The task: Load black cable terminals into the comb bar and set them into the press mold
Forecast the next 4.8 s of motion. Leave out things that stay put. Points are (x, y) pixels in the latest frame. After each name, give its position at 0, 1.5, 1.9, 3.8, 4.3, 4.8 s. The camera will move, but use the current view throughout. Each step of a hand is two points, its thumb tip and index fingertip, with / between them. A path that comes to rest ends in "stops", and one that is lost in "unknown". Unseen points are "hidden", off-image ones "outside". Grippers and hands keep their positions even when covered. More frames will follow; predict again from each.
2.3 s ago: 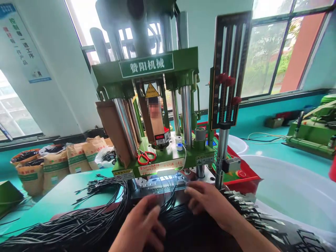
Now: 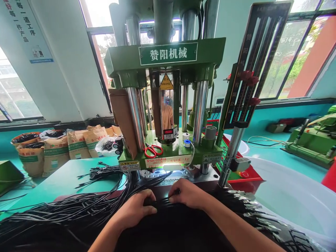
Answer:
bunch of black cables with metal terminals: (163, 203) (161, 197) (165, 199) hidden (193, 241) (192, 238)
left hand: (155, 211)/(155, 204) (155, 202)/(155, 204) (157, 209)/(155, 211) unknown
right hand: (171, 201)/(169, 199) (180, 199)/(175, 196) (247, 194)/(229, 188) (209, 214)/(196, 212) (206, 217)/(195, 211) (206, 222)/(195, 212)

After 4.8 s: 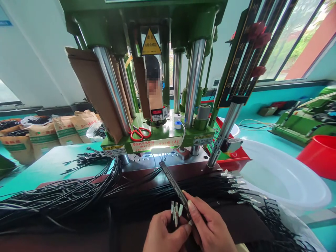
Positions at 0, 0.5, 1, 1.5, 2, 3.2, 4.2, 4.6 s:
dark metal comb bar: (180, 195) (189, 197) (188, 198) (185, 198) (192, 199) (186, 204) (189, 204) (187, 206)
bunch of black cables with metal terminals: (176, 217) (170, 211) (177, 215) (178, 217) (160, 204) (176, 213) (174, 215) (174, 216)
left hand: (195, 223)/(187, 226) (181, 217)/(179, 211) (194, 214)/(187, 222) (193, 219)/(188, 225) (174, 203)/(173, 201) (191, 213)/(186, 218) (183, 205)/(180, 216) (184, 204)/(181, 216)
right hand: (189, 203)/(180, 194) (197, 199)/(188, 194) (196, 198)/(186, 195) (194, 201)/(184, 195) (200, 203)/(189, 197) (197, 211)/(186, 202) (199, 208)/(187, 202) (196, 212)/(184, 204)

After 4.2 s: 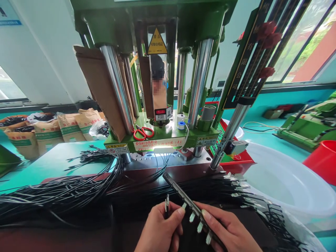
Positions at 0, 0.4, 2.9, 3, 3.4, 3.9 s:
dark metal comb bar: (191, 205) (188, 208) hidden hidden hidden (185, 176)
bunch of black cables with metal terminals: (176, 216) (175, 217) (177, 224) (178, 224) (178, 225) (182, 185)
left hand: (185, 206)/(182, 217) (186, 205)/(182, 217) (170, 204)/(167, 219) (170, 204)/(167, 219) (169, 204)/(167, 218) (146, 181)/(149, 180)

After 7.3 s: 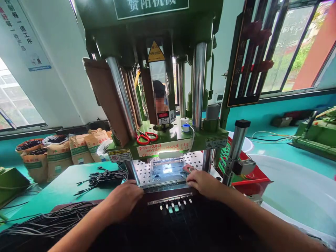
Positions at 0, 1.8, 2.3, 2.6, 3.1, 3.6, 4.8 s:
bunch of black cables with metal terminals: (176, 211) (173, 185) (170, 195) (167, 197) (169, 191) (169, 196) (173, 188)
right hand: (189, 184)/(189, 187) (173, 158)/(173, 158) (162, 166)/(164, 163) (162, 165)/(163, 168) (173, 165)/(171, 164) (165, 165)/(167, 168) (171, 163)/(175, 163)

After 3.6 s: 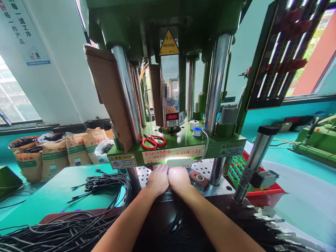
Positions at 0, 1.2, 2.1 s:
bunch of black cables with metal terminals: (177, 210) (181, 202) (180, 207)
left hand: (167, 174)/(171, 170) (181, 170)/(182, 170) (172, 176)/(172, 170)
right hand: (170, 171)/(171, 174) (176, 169)/(180, 169) (176, 173)/(174, 169)

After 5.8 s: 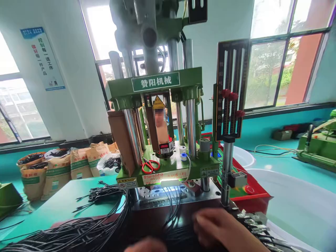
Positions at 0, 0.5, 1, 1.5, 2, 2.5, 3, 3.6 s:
bunch of black cables with metal terminals: (174, 204) (173, 205) (152, 214) (152, 207) stops

